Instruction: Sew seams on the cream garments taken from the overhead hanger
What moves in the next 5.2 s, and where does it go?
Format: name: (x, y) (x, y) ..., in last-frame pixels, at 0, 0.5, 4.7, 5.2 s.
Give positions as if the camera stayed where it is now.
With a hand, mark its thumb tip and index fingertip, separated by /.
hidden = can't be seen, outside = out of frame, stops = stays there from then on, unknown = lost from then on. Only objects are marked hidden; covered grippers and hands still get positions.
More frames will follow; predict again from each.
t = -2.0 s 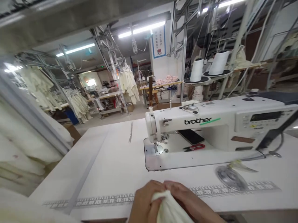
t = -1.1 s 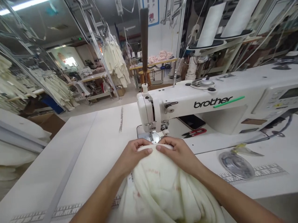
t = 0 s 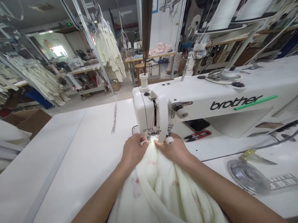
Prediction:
cream printed garment: (161, 186) (162, 192) hidden hidden

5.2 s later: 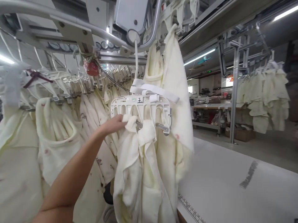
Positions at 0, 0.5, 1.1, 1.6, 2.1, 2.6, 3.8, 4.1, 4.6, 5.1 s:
cream printed garment: (129, 170) (180, 150) outside outside outside outside outside outside outside outside
white plastic clip hanger: (141, 108) (147, 92) (147, 92) hidden hidden hidden hidden hidden hidden hidden
left hand: (129, 126)/(128, 129) (218, 79)/(222, 72) (217, 165)/(215, 124) outside outside outside outside outside outside outside

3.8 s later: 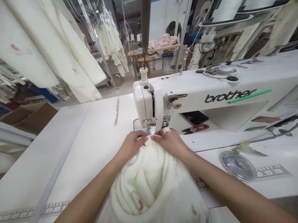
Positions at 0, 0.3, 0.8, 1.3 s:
cream printed garment: (151, 183) (152, 180) (154, 174) (155, 177)
left hand: (148, 137)/(150, 138) (146, 134)/(147, 135) (145, 133)/(147, 134) (145, 131)/(147, 133)

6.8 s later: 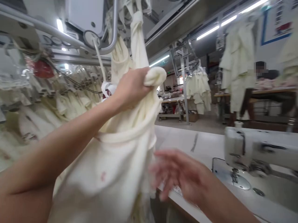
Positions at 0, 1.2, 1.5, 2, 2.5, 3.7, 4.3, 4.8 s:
cream printed garment: (114, 158) outside outside outside (225, 221) (238, 218) (242, 218) (248, 222)
left hand: (154, 86)/(152, 81) (219, 191)/(222, 194) (227, 195)/(230, 198) (226, 199)/(236, 207) (217, 188)/(222, 190) (236, 179)/(235, 180) (237, 186)/(237, 187) (240, 192)/(249, 197)
right hand: (170, 184)/(157, 165) outside (255, 203)/(240, 190) (231, 194)/(239, 208) (227, 197)/(232, 203) (247, 186)/(246, 189) (247, 191)/(243, 187) (250, 191)/(254, 200)

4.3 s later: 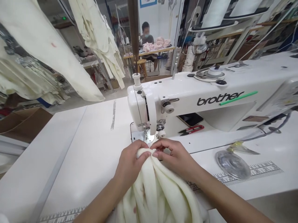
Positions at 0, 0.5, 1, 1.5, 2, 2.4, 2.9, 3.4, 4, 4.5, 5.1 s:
cream printed garment: (156, 192) (160, 197) (155, 193) (157, 191) (157, 190) (155, 195) (153, 195) (152, 191) (153, 181) (153, 186) (151, 181)
left hand: (148, 151)/(147, 151) (150, 156)/(156, 157) (149, 154)/(149, 155) (149, 154)/(152, 154) (148, 150)/(147, 145) (148, 148)/(147, 149) (144, 141)/(145, 142) (143, 137)/(144, 139) (142, 136)/(143, 137) (141, 135)/(142, 135) (140, 134)/(142, 132)
right hand: (154, 152)/(151, 150) (156, 152)/(159, 157) (156, 156)/(157, 155) (153, 156)/(152, 158) (155, 152)/(155, 157) (152, 147)/(154, 151) (150, 140)/(152, 142) (153, 137)/(153, 138) (153, 135)/(153, 137) (152, 134)/(154, 135) (152, 131)/(155, 136)

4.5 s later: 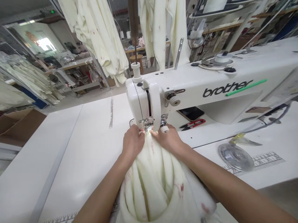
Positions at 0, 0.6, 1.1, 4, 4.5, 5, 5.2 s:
right hand: (153, 130)/(155, 132) (154, 128)/(156, 132) (160, 125)/(160, 132) unknown

